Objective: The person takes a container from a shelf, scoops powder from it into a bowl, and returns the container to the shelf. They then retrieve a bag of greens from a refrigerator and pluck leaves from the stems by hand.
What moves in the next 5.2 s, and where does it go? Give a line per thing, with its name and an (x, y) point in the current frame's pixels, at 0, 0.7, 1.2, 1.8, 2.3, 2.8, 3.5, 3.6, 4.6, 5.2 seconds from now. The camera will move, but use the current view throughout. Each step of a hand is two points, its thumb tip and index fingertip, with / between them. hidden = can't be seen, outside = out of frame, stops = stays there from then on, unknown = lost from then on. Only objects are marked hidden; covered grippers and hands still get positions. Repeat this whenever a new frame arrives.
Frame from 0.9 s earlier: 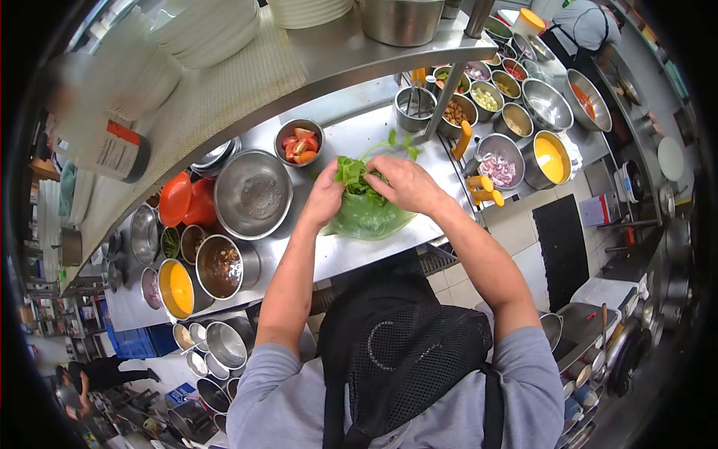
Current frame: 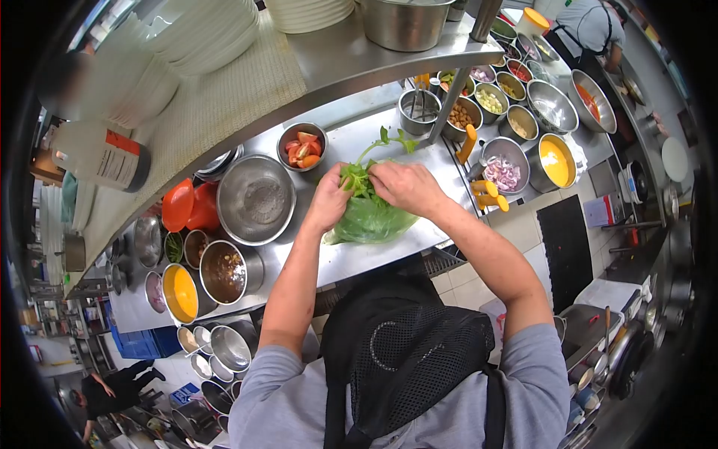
green plastic bag of greens: (374, 211) (384, 198) (378, 202) (374, 208) (373, 206) (375, 215) (378, 212) (376, 214) (347, 221) (342, 218)
long leafy herb stem: (359, 171) (367, 157) (353, 165) (348, 170) (334, 160) (354, 167) (337, 161) (336, 165) (297, 197) (293, 178)
handful of plucked green leaves: hidden (430, 180) (449, 170) (435, 172) (422, 175) (389, 200) (428, 202) (415, 200) (354, 197) (362, 184)
left hand: (356, 174)/(360, 170) (360, 164)/(353, 153) (344, 174)/(347, 164) (337, 171)/(345, 163) (326, 171)/(332, 160) (344, 170)/(352, 164) (329, 172)/(335, 162) (328, 174)/(332, 163) (284, 180)/(294, 186) (282, 175)/(295, 165)
right hand: (377, 180)/(377, 171) (429, 143)/(425, 141) (460, 132)/(452, 148) (365, 178)/(365, 165) (409, 146)/(406, 159) (369, 199)/(369, 178) (420, 182)/(414, 186) (408, 190)/(408, 197) (337, 201)/(339, 188) (345, 180)/(347, 175)

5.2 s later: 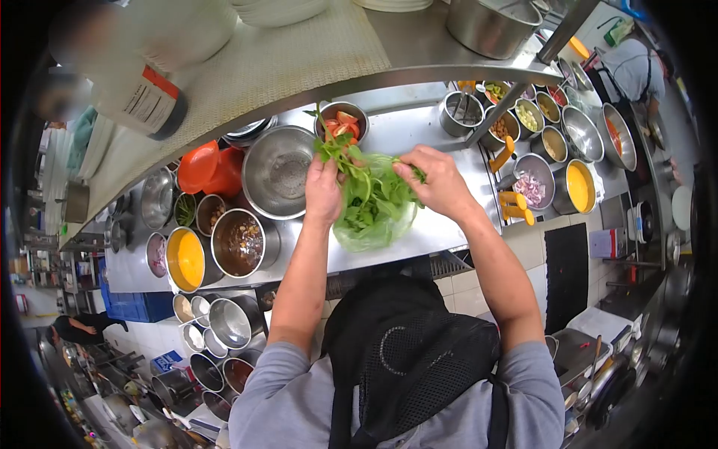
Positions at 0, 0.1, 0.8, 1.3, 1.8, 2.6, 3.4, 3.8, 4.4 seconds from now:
green plastic bag of greens: (374, 205) (366, 201) (337, 188) stops
long leafy herb stem: (341, 155) (352, 157) (428, 165) (444, 176) (456, 188) (414, 168) (425, 217) (445, 212) (443, 215)
handful of plucked green leaves: (416, 174) (425, 169) (478, 182) (490, 193) (484, 177) (478, 189) (453, 212) (474, 209) (477, 211)
left hand: (330, 149)/(344, 142) (335, 145)/(347, 135) (405, 176)/(405, 162) (438, 159)/(435, 159) (450, 172)/(450, 173) (410, 145)/(407, 157) (433, 214)/(428, 196) (443, 204)/(444, 197) (440, 208)/(442, 205)
right hand: (400, 166)/(401, 162) (405, 157)/(408, 155) (461, 166)/(460, 166) (486, 171)/(479, 170) (471, 171)/(467, 168) (478, 167)/(473, 172) (437, 215)/(440, 211) (457, 207)/(455, 202) (471, 208)/(471, 204)

